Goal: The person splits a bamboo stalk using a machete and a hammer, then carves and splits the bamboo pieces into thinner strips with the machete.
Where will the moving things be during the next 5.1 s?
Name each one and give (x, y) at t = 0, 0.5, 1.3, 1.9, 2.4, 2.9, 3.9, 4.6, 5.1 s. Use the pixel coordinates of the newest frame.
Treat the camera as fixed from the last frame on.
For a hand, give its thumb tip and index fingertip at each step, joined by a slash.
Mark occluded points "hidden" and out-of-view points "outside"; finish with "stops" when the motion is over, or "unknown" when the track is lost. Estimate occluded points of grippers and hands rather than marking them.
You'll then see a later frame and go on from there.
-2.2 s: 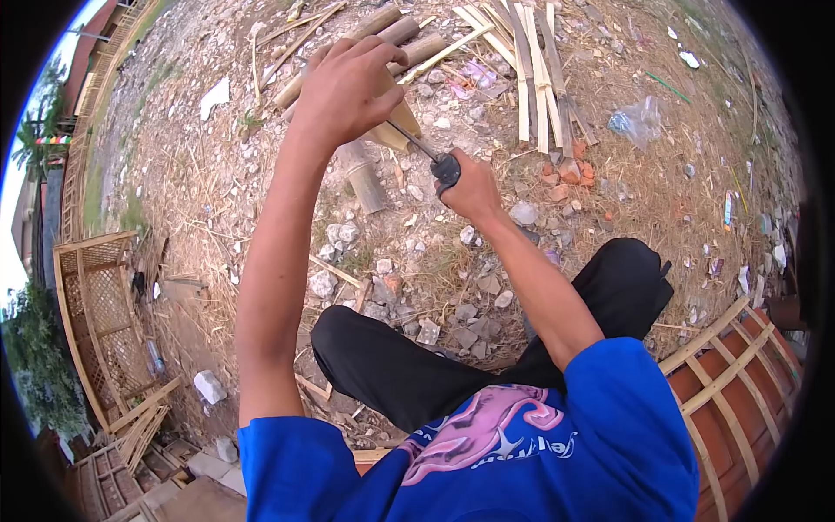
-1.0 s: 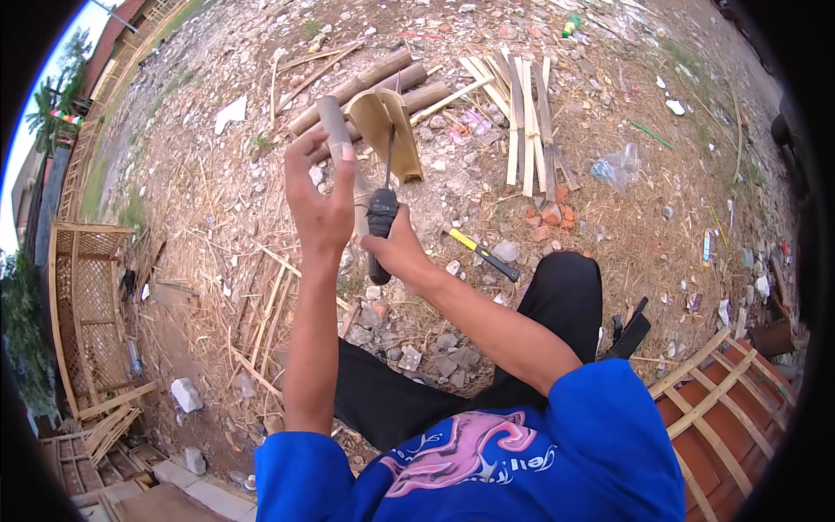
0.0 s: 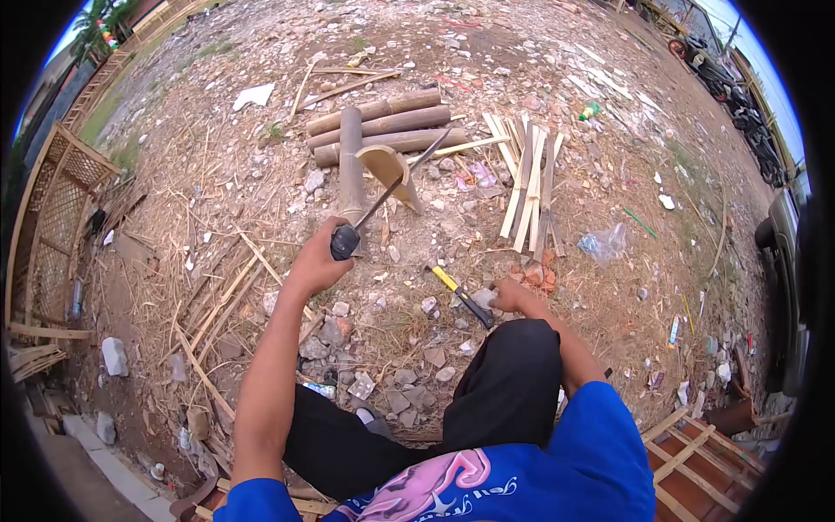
machete with black wrapped handle: (378, 205) (373, 182) (384, 171) (393, 171) (395, 179) (402, 192) stops
claw hammer with yellow and black handle: (455, 290) (449, 283) (462, 122) (473, 123) (496, 79) (475, 111) (489, 122) (469, 168) (467, 168)
split bamboo piece with pale inside: (391, 176) (389, 150) (399, 143) (407, 141) (415, 141) (428, 140) stops
left hand: (349, 263)/(344, 227) (356, 232)/(351, 206) (364, 222)/(355, 199) (374, 223)/(365, 198) (384, 221)/(372, 197) (394, 224)/(385, 202) (391, 228)/(384, 206) (395, 230)/(386, 211) (396, 232)/(386, 215)
right hand: (490, 303)/(491, 287) (463, 308)/(468, 293) (483, 158)/(491, 155) (489, 161)/(497, 164) (496, 126)/(500, 139) (483, 151)/(490, 162) (489, 163)/(495, 170) (480, 194)/(490, 201) (476, 195)/(484, 199)

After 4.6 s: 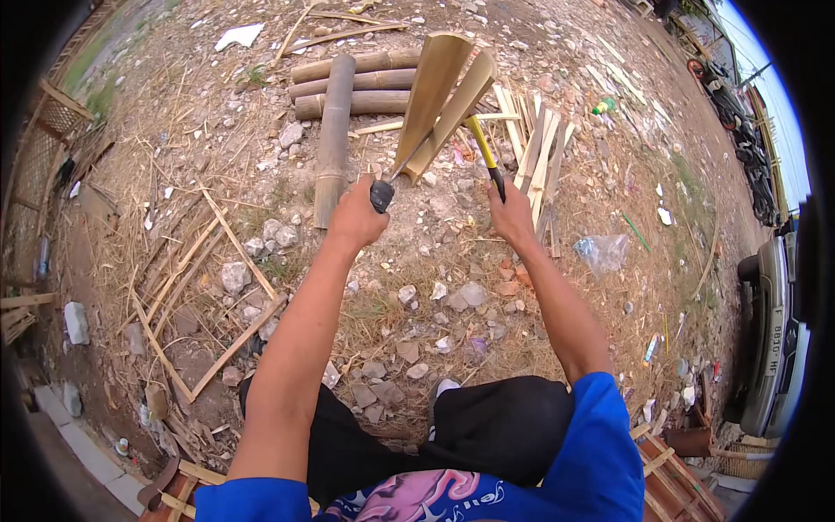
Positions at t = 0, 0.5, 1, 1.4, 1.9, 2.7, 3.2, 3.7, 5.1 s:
machete with black wrapped handle: (398, 172) (398, 170) (399, 173) (399, 175) (396, 179) (393, 201) (395, 189) (399, 195) (400, 187)
claw hammer with yellow and black handle: (484, 150) (480, 150) (475, 155) (536, 120) (581, 113) (474, 162) (478, 178) (462, 178) (481, 168)
split bamboo piece with pale inside: (441, 107) (435, 105) (428, 107) (431, 107) (423, 110) (467, 134) (432, 120) (463, 138) (419, 127)
left hand: (381, 213)/(372, 188) (381, 214)/(371, 191) (380, 219)/(370, 195) (382, 221)/(371, 199) (378, 223)/(370, 201) (388, 228)/(379, 203) (380, 223)/(371, 200) (386, 230)/(378, 206) (380, 230)/(373, 210)
right hand: (490, 183)/(499, 192) (485, 183)/(492, 188) (478, 189)/(484, 193) (503, 154)/(502, 163) (523, 137)/(518, 149) (472, 183)/(480, 189) (481, 203)/(485, 208) (466, 197)/(474, 202) (481, 198)/(485, 204)

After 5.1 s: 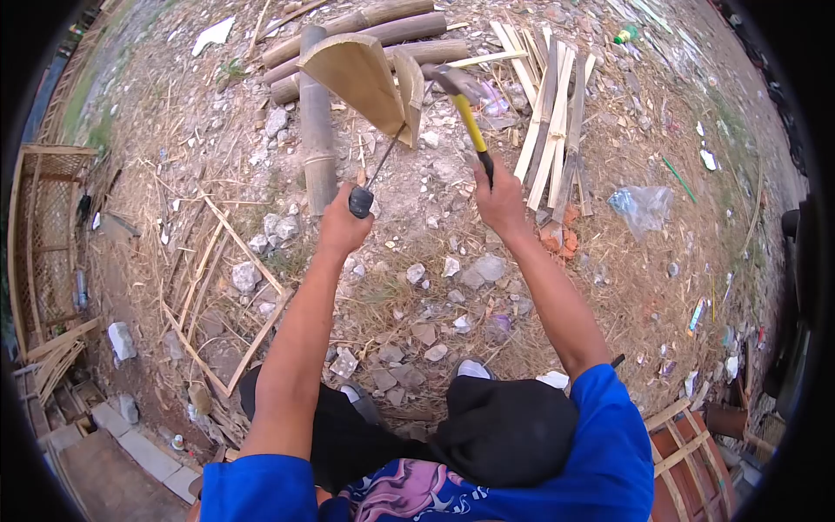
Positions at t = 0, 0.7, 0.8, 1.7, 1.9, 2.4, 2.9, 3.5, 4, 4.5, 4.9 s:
claw hammer with yellow and black handle: (471, 125) (493, 74) (560, 55) (451, 94) (526, 116) (521, 105) (543, 118) (462, 151) (465, 169) (481, 159) (490, 186)
split bamboo piece with pale inside: (391, 89) (402, 100) (407, 103) (461, 101) (468, 91) (457, 86) (445, 99) (431, 110) (434, 136) (460, 78) (430, 112)
left hand: (367, 215)/(356, 193) (370, 217)/(356, 194) (370, 218)/(355, 192) (374, 213)/(362, 190) (376, 210)/(365, 187) (380, 208)/(369, 186) (376, 208)/(364, 184) (377, 212)/(367, 191) (377, 215)/(367, 194) (389, 204)/(377, 189) (384, 213)/(373, 195)
right hand: (476, 163)/(484, 168) (489, 131)/(495, 145) (522, 115)/(515, 125) (465, 142)/(475, 146) (496, 150)/(493, 150) (504, 149)/(500, 152) (484, 144)/(485, 149) (465, 173)/(474, 174) (468, 187)/(477, 190) (481, 201)/(488, 210) (491, 227)/(496, 234)

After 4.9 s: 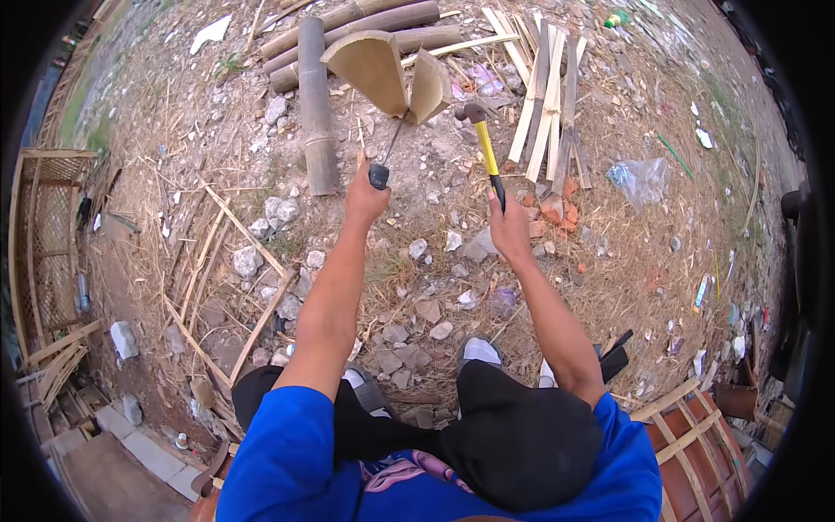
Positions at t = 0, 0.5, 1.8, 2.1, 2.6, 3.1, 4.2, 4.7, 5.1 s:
machete with black wrapped handle: (390, 146) (392, 144) (381, 158) (380, 214) (391, 192) (397, 197) (276, 151) (242, 110) outside
claw hammer with yellow and black handle: (488, 153) (453, 134) (461, 195) stops
split bamboo piece with pale inside: (427, 89) (438, 83) (401, 81) (378, 162) (375, 158) (368, 250) (436, 161) (411, 146) (430, 185)
wide split bamboo slat: hidden hidden (378, 55) (237, 258) (352, 95) (342, 284) stops
left hand: (384, 188)/(373, 171) (383, 183)/(374, 164) (374, 204)/(360, 181) (377, 246)/(365, 224) (394, 242)/(383, 230) (403, 243)/(391, 232) (331, 224)/(305, 210) (352, 226)/(296, 185) (472, 102)/(400, 10)
right hand: (491, 195)/(496, 203) (460, 159)/(471, 162) (394, 15)/(389, 29) (309, 91)/(354, 76) (318, 82)/(363, 77) (240, 104)/(321, 52) (392, 71)/(417, 79) (348, 82)/(363, 81) (333, 90)/(331, 52)

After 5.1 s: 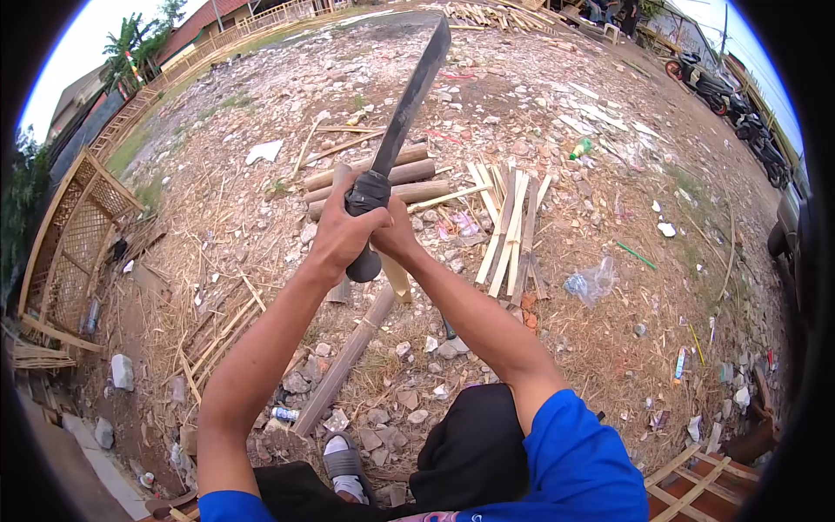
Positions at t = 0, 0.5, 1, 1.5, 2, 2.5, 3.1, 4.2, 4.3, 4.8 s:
machete with black wrapped handle: (398, 130) (366, 142) (413, 198) (425, 206) (405, 209) (402, 211) (404, 211) (400, 211) (400, 202) (414, 204)
split bamboo piece with pale inside: (393, 265) (372, 271) (380, 222) (401, 243) (402, 238) (401, 241) (400, 243) (405, 244) (403, 237) (416, 249)
left hand: (390, 216)/(376, 186) (388, 188)/(370, 183) (391, 209)/(390, 186) (421, 236)/(419, 214) (423, 237)/(421, 238) (422, 239)/(421, 237) (424, 242)/(422, 239) (432, 259)/(418, 268) (431, 249)/(417, 260) (425, 285)/(424, 268)
right hand: (353, 215)/(354, 198) (380, 220)/(382, 217) (403, 234)/(402, 235) (419, 323)/(430, 315) (407, 319)/(416, 302) (402, 318)/(412, 302) (401, 317)/(410, 301) (397, 321)/(407, 302) (398, 319)/(408, 300) (405, 314)/(413, 297)

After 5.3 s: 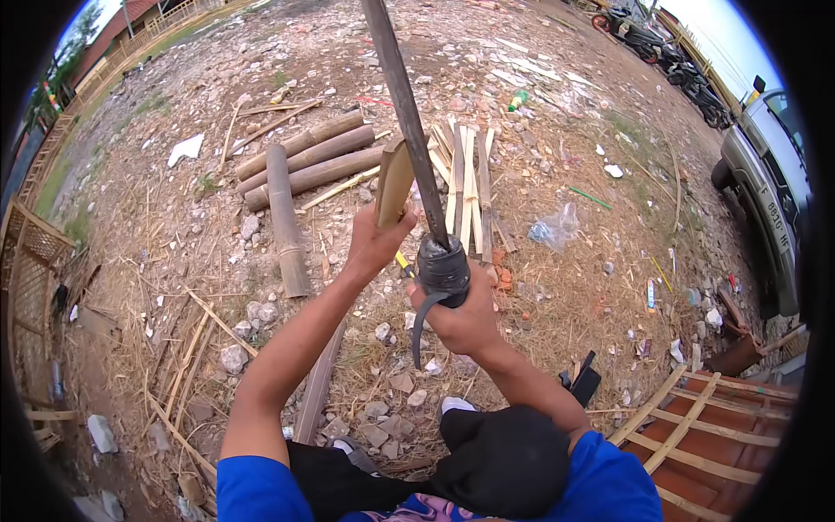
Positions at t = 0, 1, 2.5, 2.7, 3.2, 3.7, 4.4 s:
machete with black wrapped handle: (415, 144) (415, 165) (361, 194) (367, 209) (387, 232) (403, 219) (424, 190)
split bamboo piece with pale inside: (393, 189) (393, 219) (364, 228) (375, 248) (389, 263) (389, 254) (404, 229)
left hand: (417, 216)/(407, 221) (402, 245)/(387, 213) (394, 223)/(380, 235) (402, 242)/(386, 251) (412, 261)/(398, 268) (414, 247)/(405, 254) (412, 288)/(395, 243)
right hand: (410, 293)/(415, 270) (414, 290)/(421, 279) (402, 322)/(408, 305) (420, 344)/(427, 327) (464, 358)/(465, 342) (450, 355)/(452, 339) (449, 306)/(451, 275)

